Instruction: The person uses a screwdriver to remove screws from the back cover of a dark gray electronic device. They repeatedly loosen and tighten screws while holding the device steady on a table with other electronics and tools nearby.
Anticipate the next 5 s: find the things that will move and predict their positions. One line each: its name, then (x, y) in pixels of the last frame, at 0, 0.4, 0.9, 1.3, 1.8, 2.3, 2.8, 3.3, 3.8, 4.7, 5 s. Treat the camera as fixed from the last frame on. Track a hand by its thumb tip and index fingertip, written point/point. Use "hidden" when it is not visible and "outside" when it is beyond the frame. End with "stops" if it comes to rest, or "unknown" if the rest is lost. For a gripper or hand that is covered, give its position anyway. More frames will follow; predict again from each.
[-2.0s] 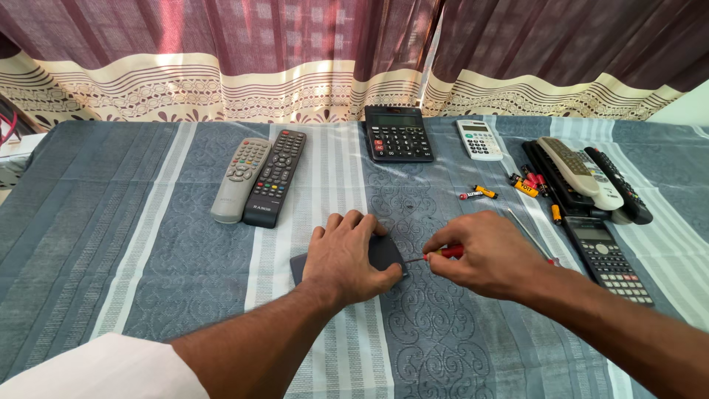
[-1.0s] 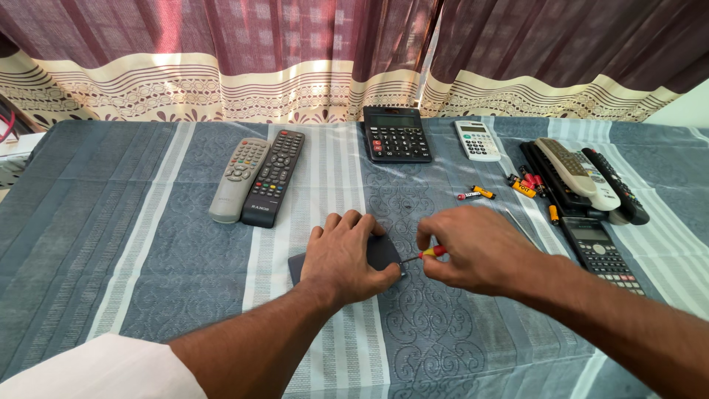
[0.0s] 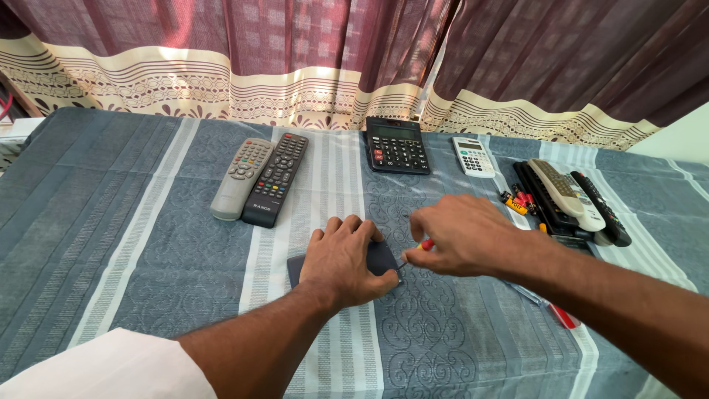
right hand: (408, 262)/(426, 242) (419, 261)/(422, 247) (430, 267)/(422, 233) (414, 251)/(447, 258) (429, 260)/(430, 242) (412, 255)/(433, 238) (437, 248)/(444, 242) (417, 232)/(444, 248) (425, 244)/(437, 235) (423, 246)/(436, 236) (413, 239)/(432, 236)

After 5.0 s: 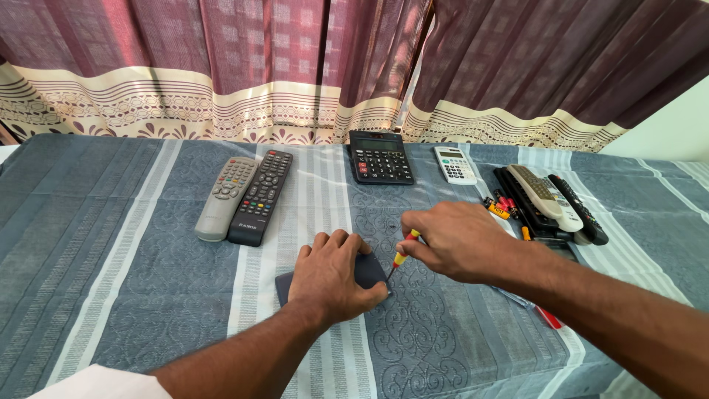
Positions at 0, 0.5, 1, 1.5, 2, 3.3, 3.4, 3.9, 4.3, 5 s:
dark gray calculator with screwed back cover: (336, 280) (337, 282) (337, 281) (337, 281) (337, 280) (339, 280) (339, 281) (355, 283) (349, 287) (367, 290)
small red and yellow screwdriver: (405, 247) (412, 251) (413, 252) (416, 262) (413, 254) (416, 254) (423, 244) (435, 266) (420, 292) (425, 299)
left hand: (380, 296)/(362, 256) (380, 295)/(362, 255) (380, 295)/(363, 256) (381, 295)/(364, 256) (381, 294)/(362, 254) (382, 293)/(365, 253) (382, 293)/(363, 254) (368, 319)/(349, 254) (353, 329)/(333, 272) (339, 316)/(363, 252)
right hand: (399, 251)/(418, 247) (401, 245)/(426, 254) (409, 257)/(423, 247) (412, 257)/(438, 266) (408, 260)/(428, 252) (412, 256)/(431, 248) (425, 244)/(445, 244) (433, 267)/(449, 270) (419, 303)/(436, 299) (379, 257)/(369, 269)

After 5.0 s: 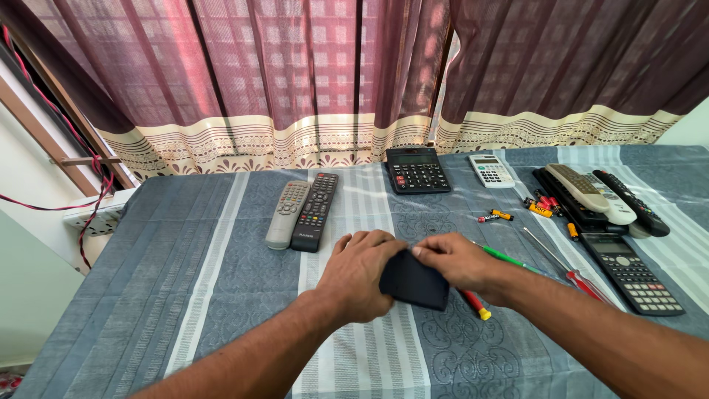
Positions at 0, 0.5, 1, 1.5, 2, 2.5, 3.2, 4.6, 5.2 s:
dark gray calculator with screwed back cover: (408, 280) (410, 253) (409, 268) (410, 272) (410, 267) stops
left hand: (383, 302)/(401, 246) (375, 234)/(361, 225) (383, 239)/(382, 237) (396, 248)/(395, 234) (395, 249)/(383, 233) (393, 250)/(381, 241) (410, 285)/(395, 247) stops
right hand: (416, 251)/(409, 265) (439, 249)/(426, 258) (438, 242)/(430, 248) (434, 245)/(431, 250) (430, 243)/(431, 238) (423, 250)/(422, 235) (458, 238)/(457, 233) (426, 257)/(425, 256) (421, 257)/(423, 258)

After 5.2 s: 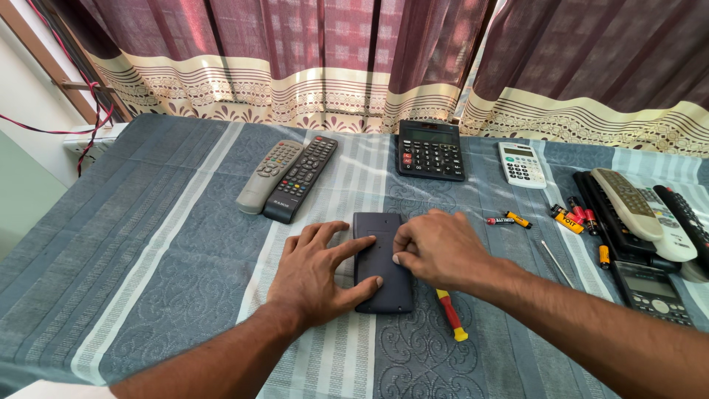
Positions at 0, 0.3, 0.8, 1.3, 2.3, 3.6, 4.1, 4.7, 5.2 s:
small red and yellow screwdriver: (449, 308) (449, 308) (449, 308) (438, 249) (441, 248) (409, 241) (401, 241) (391, 247) (401, 232)
right hand: (398, 259)/(402, 259) (402, 261)/(406, 258) (425, 253)/(432, 251) (431, 246)/(431, 244) (427, 257)/(430, 249) (419, 253)/(407, 240) (412, 254)/(406, 244) (398, 246)/(414, 240) (400, 249)/(406, 239)

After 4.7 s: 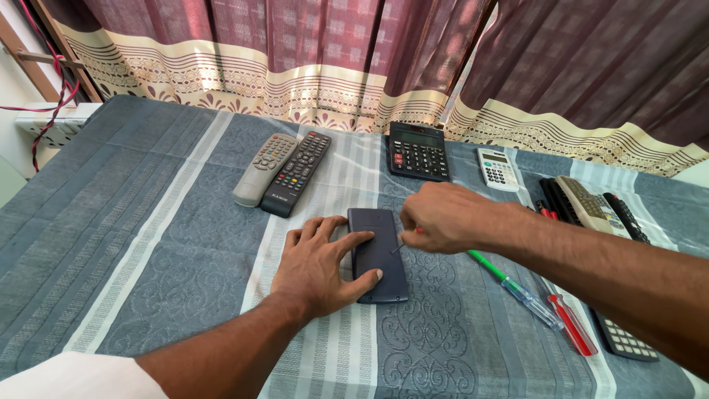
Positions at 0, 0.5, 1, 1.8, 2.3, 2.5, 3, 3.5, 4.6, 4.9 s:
small red and yellow screwdriver: (408, 238) (419, 224) (419, 227) (425, 230) (416, 229) (422, 227) (417, 231) (424, 226) (413, 227) (423, 221)
right hand: (405, 238)/(418, 234) (408, 241)/(412, 233) (416, 243)/(409, 223) (420, 242)/(422, 229) (406, 230)/(426, 231) (425, 242)/(418, 216) (401, 221)/(430, 230) (410, 237)/(426, 230) (399, 226)/(426, 225) (413, 239)/(429, 215)

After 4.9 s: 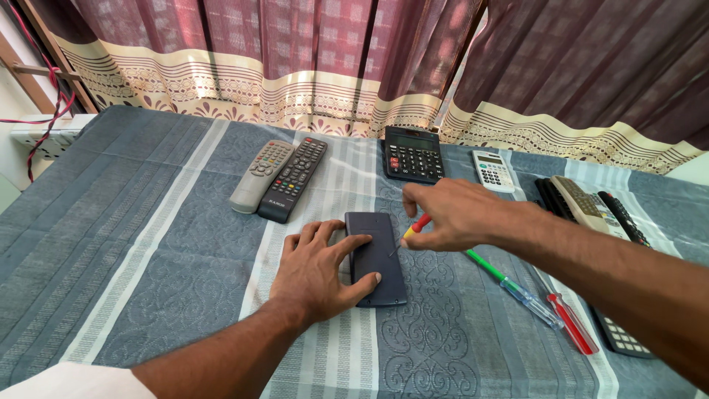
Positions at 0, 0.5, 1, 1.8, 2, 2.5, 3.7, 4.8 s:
small red and yellow screwdriver: (418, 225) (411, 225) (416, 224) (411, 225) (414, 226) (419, 229) (432, 219) (420, 256)
right hand: (408, 244)/(424, 219) (407, 245)/(417, 232) (400, 244)/(425, 241) (398, 241)/(409, 236) (399, 239)/(411, 235) (412, 246)/(416, 237) (425, 228)/(424, 225) (419, 263)/(429, 264)

